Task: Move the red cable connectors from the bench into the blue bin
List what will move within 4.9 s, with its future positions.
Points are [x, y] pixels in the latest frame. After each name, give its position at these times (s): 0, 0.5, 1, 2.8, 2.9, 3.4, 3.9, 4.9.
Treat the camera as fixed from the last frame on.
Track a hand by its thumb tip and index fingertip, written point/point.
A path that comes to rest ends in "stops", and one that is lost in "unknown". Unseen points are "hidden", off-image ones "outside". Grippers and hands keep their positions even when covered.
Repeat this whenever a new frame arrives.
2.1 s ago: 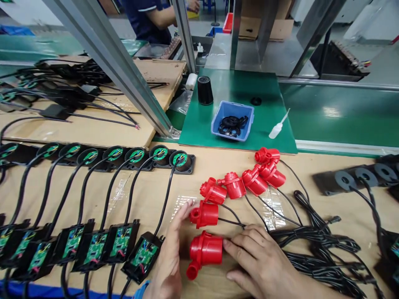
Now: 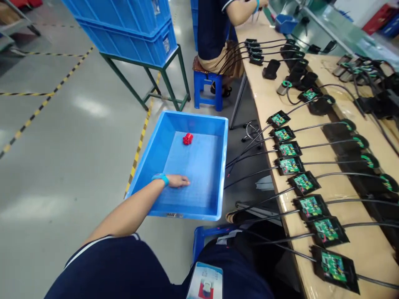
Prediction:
left hand: [191, 181]/[189, 181] [220, 153]/[212, 151] outside outside outside outside outside outside

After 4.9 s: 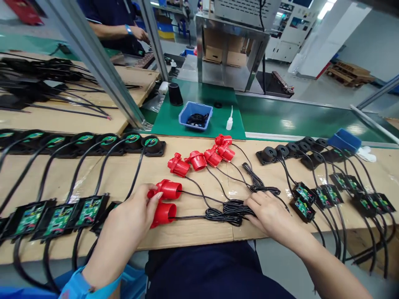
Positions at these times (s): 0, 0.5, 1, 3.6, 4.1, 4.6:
pair of red cable connectors: [165, 201] outside outside outside stops
pair of red cable connectors: [188, 163] [188, 163] [188, 163] [187, 168] [154, 177] hidden
right hand: [249, 213]/[248, 210] [159, 277]/[145, 250] outside unknown

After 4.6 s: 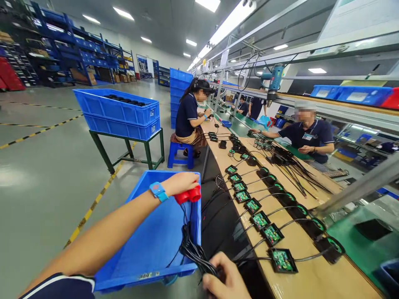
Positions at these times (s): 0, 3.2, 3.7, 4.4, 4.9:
pair of red cable connectors: [188, 194] [203, 206] [203, 206] hidden hidden
left hand: [200, 186]/[195, 185] [369, 293]/[372, 265] outside outside outside

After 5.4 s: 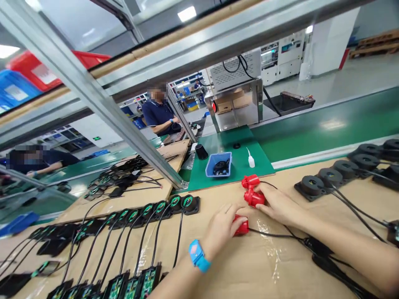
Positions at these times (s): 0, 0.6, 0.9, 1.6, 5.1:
red cable connector: [241, 225] [245, 226] [237, 227] outside hidden
red cable connector: [254, 197] [249, 209] [242, 209] [135, 272] hidden
red cable connector: [251, 181] [251, 181] [251, 181] [251, 181] outside
left hand: [243, 217]/[245, 208] [241, 208]/[239, 209] [231, 208]/[229, 211] outside/[106, 296] outside
right hand: [258, 204]/[254, 196] [268, 233]/[261, 215] [301, 267]/[293, 236] [281, 296]/[265, 290] outside

